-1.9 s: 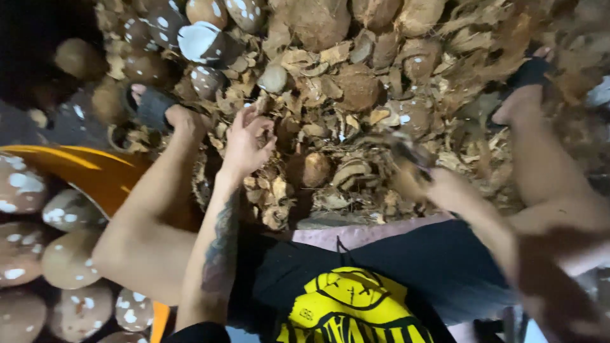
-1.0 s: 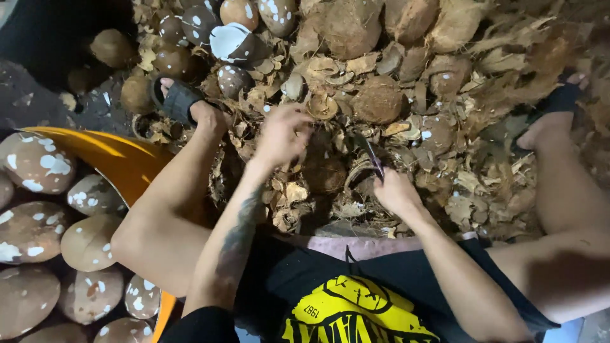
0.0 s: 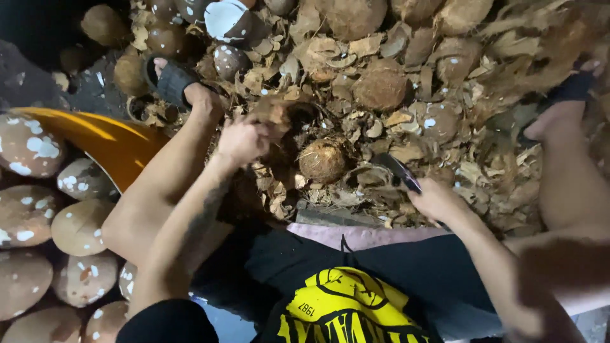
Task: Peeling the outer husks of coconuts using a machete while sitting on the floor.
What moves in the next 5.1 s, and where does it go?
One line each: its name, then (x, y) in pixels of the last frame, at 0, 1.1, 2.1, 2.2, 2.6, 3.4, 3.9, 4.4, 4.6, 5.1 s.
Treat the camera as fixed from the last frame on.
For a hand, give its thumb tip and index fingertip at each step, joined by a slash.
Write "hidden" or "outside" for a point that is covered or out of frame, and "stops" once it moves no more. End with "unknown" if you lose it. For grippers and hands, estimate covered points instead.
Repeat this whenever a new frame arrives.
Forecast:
machete with purple handle: (398, 171) (466, 151) (455, 149) (443, 152) (439, 178) (361, 163) (354, 169) (361, 190) (467, 227) (368, 163)
brown coconut: (322, 162) (322, 162) (326, 167) (326, 165) (317, 157) (309, 170) (311, 173) (303, 176) (306, 183) (312, 176)
left hand: (262, 142)/(265, 137) (249, 180)/(260, 170) (328, 188)/(337, 142) (330, 187)/(337, 144) (311, 141)/(304, 118) (303, 140)/(304, 139) (296, 136)/(310, 138) (285, 142)/(301, 127) (295, 150)/(307, 145) (306, 138)/(320, 142)
right hand: (413, 196)/(415, 202) (473, 184)/(479, 190) (450, 183)/(458, 189) (424, 184)/(443, 189) (405, 202)/(413, 213) (346, 225)/(346, 227) (349, 229)/(351, 236) (359, 235)/(363, 243) (362, 256)/(364, 255) (355, 226)/(356, 226)

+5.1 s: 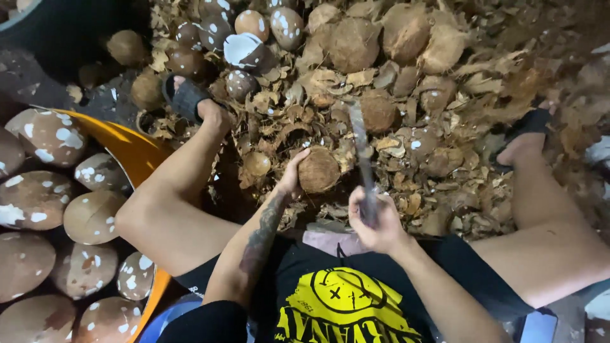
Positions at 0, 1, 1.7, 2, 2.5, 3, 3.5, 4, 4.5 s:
machete with purple handle: (364, 162) (359, 144) (566, 87) (527, 90) (497, 91) (407, 172) (337, 190) (333, 188) (354, 182)
brown coconut: (317, 171) (325, 195) (312, 174) (299, 173) (304, 179) (307, 167) (309, 163) (309, 160) (307, 156)
tuft of coconut husk fibre: hidden (341, 178) (487, 95) (496, 113) hidden hidden hidden hidden hidden
left hand: (310, 144)/(320, 151) (338, 203)/(332, 175) (302, 166)/(319, 151) (285, 161)/(307, 152) (297, 151)/(310, 159) (292, 145)/(311, 150) (292, 143)/(307, 148) (293, 141)/(306, 146) (287, 135)/(305, 137)
right hand: (351, 215)/(352, 214) (340, 194)/(346, 178) (514, 87)/(523, 84) (492, 123)/(501, 124) (465, 117)/(481, 124) (352, 231)/(362, 230) (331, 234)/(340, 244) (332, 238)/(335, 248) (350, 228)/(352, 229)

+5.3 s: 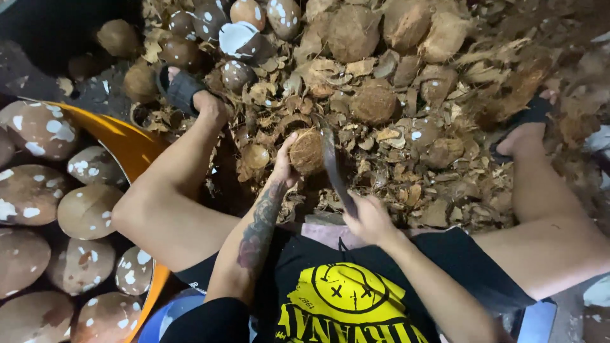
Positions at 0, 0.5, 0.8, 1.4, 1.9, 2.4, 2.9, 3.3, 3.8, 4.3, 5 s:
machete with purple handle: (335, 173) (342, 170) (406, 212) (399, 179) (372, 169) (347, 184) (344, 187) (449, 262) (433, 192) (393, 161) (412, 225)
left hand: (296, 128)/(309, 134) (293, 134)/(311, 135) (291, 126)/(310, 132) (298, 134)/(316, 140) (286, 129)/(314, 137) (293, 141)/(307, 139) (290, 134)/(307, 139) (293, 139)/(308, 143) (284, 138)/(299, 139) (287, 136)/(301, 136) (289, 133)/(306, 136)
right hand: (346, 220)/(356, 222) (327, 215)/(335, 211) (344, 219)/(353, 224) (356, 234)/(365, 230) (361, 207)/(364, 212) (347, 225)/(351, 230) (345, 223)/(343, 221) (352, 222)/(358, 223) (362, 218)/(369, 216) (356, 213)/(361, 219) (355, 215)/(359, 220)

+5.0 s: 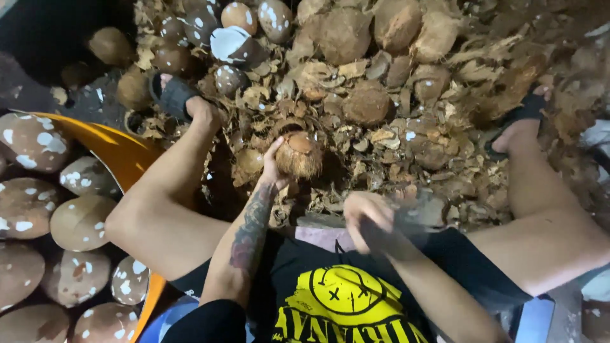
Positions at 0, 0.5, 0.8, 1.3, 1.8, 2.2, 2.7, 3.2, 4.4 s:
machete with purple handle: (405, 224) (425, 230) (340, 182) (364, 199) (327, 186) (392, 221) (401, 202) (385, 156) (454, 225)
left hand: (280, 135)/(298, 138) (286, 142)/(297, 145) (292, 148)/(302, 147) (276, 139)/(293, 137) (286, 144)/(296, 141) (282, 143)/(297, 145) (283, 141)/(296, 142) (294, 142)/(305, 145) (287, 145)/(299, 149)
right hand: (347, 217)/(352, 221) (350, 216)/(357, 222) (343, 219)/(350, 225) (356, 219)/(358, 216) (340, 225)/(341, 224) (343, 216)/(346, 223) (347, 218)/(355, 222) (350, 207)/(354, 215) (357, 224)/(362, 230)

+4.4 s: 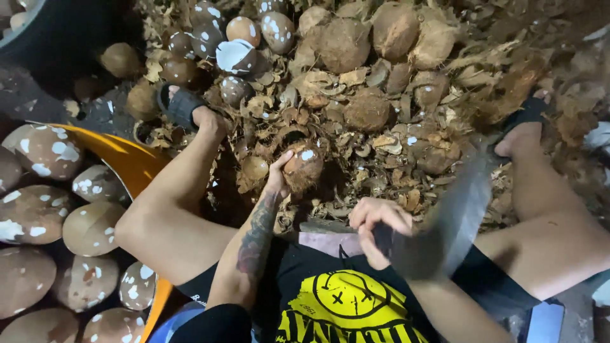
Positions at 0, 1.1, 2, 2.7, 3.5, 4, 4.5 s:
machete with purple handle: (453, 224) (338, 190) (390, 160) (441, 210) (377, 218) (395, 170) (358, 180)
left hand: (289, 148)/(301, 151) (283, 143)/(295, 143) (288, 142)/(299, 139) (285, 143)/(300, 144) (285, 142)/(298, 139) (281, 150)/(294, 151) (287, 146)/(301, 142)
right hand: (357, 224)/(362, 230) (341, 225)/(344, 223) (361, 220)/(366, 225) (357, 219)/(363, 221) (337, 226)/(347, 231) (353, 232)/(362, 238) (357, 228)/(364, 232)

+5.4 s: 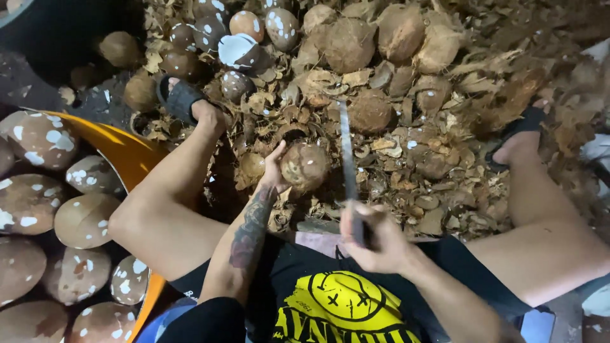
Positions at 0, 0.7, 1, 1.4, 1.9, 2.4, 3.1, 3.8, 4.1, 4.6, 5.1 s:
machete with purple handle: (349, 167) (386, 173) (332, 190) (347, 180) (460, 236) (344, 182) (328, 190) (350, 174) (442, 231) (329, 194) (339, 191)
brown coconut: (304, 165) (302, 160) (303, 160) (293, 139) (290, 151) (303, 157) (301, 158) (292, 150) (298, 155) (304, 160) (303, 164)
left hand: (288, 143)/(305, 150) (281, 138)/(300, 142) (283, 138)/(303, 141) (264, 132)/(291, 123) (276, 143)/(287, 137) (284, 147)/(293, 136) (293, 151)/(297, 136) (260, 127)/(295, 129) (272, 132)/(301, 137) (281, 137)/(300, 140) (278, 138)/(300, 140)
right hand: (343, 243)/(347, 239) (349, 221)/(352, 227) (338, 227)/(344, 230) (338, 238)/(341, 237) (350, 252)/(364, 248) (341, 225)/(347, 228) (340, 235)/(342, 233) (349, 218)/(352, 215) (352, 242)/(362, 247) (343, 237)/(344, 236) (344, 229)/(348, 231)

